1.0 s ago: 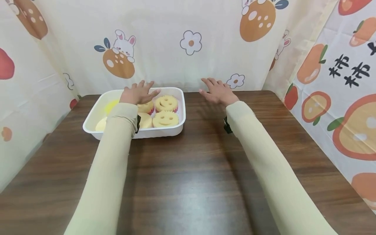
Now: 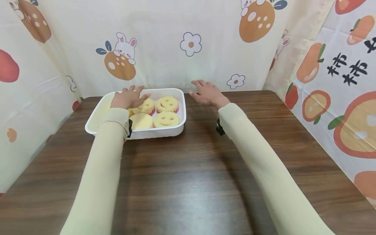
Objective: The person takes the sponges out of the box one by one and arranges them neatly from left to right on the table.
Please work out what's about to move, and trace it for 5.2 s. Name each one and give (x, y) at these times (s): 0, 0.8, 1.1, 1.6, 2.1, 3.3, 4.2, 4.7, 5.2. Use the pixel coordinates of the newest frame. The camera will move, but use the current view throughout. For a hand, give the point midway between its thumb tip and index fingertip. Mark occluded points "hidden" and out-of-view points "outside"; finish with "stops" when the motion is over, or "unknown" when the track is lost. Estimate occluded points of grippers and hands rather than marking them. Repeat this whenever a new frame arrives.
right hand: (190, 85) (182, 88) (181, 89) unknown

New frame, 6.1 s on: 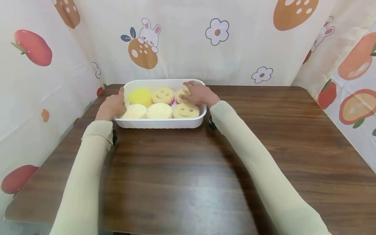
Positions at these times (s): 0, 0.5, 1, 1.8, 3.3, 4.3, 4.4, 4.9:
yellow and pink smiley sponge: (182, 95) (182, 95) (183, 96) (183, 95) (183, 92) (188, 81) (190, 80) (199, 76)
right hand: (182, 88) (182, 92) (183, 94) (182, 92) (185, 83) (193, 70) (195, 69) (205, 65)

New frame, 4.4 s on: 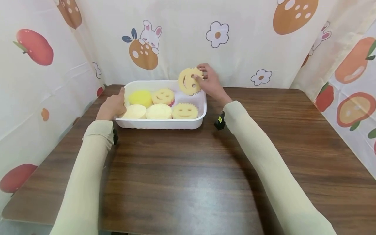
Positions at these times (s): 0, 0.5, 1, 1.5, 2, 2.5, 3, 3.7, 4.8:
yellow and pink smiley sponge: (190, 81) (199, 78) (208, 79) (217, 80) (223, 86) (223, 94) (225, 93) (225, 95) (222, 98)
right hand: (195, 71) (205, 67) (215, 66) (225, 69) (231, 76) (230, 83) (232, 84) (231, 85) (228, 89)

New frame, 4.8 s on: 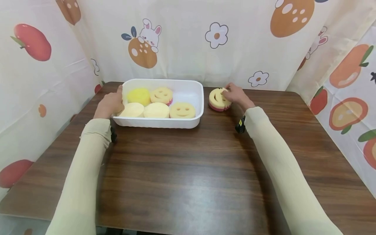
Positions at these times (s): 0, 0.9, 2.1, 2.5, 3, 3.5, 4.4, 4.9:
right hand: (225, 90) (224, 91) (226, 89) (224, 85) (218, 81) (211, 78) (194, 77) (185, 85)

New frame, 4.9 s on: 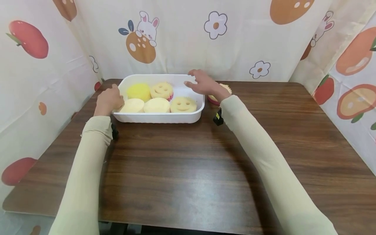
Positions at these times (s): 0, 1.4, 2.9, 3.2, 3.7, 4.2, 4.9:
right hand: (187, 78) (177, 94) (180, 101) (180, 101) (180, 100) (179, 97) (178, 92)

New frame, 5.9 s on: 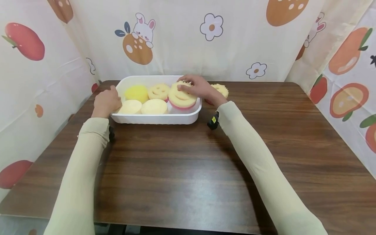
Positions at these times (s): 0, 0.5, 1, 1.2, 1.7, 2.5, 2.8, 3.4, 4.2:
yellow and pink smiley sponge: (183, 95) (188, 92) (194, 90) (199, 88) (214, 87) (232, 87) (237, 90) (243, 93) (241, 95)
right hand: (178, 84) (183, 80) (191, 78) (196, 75) (212, 74) (232, 74) (238, 77) (242, 80) (242, 82)

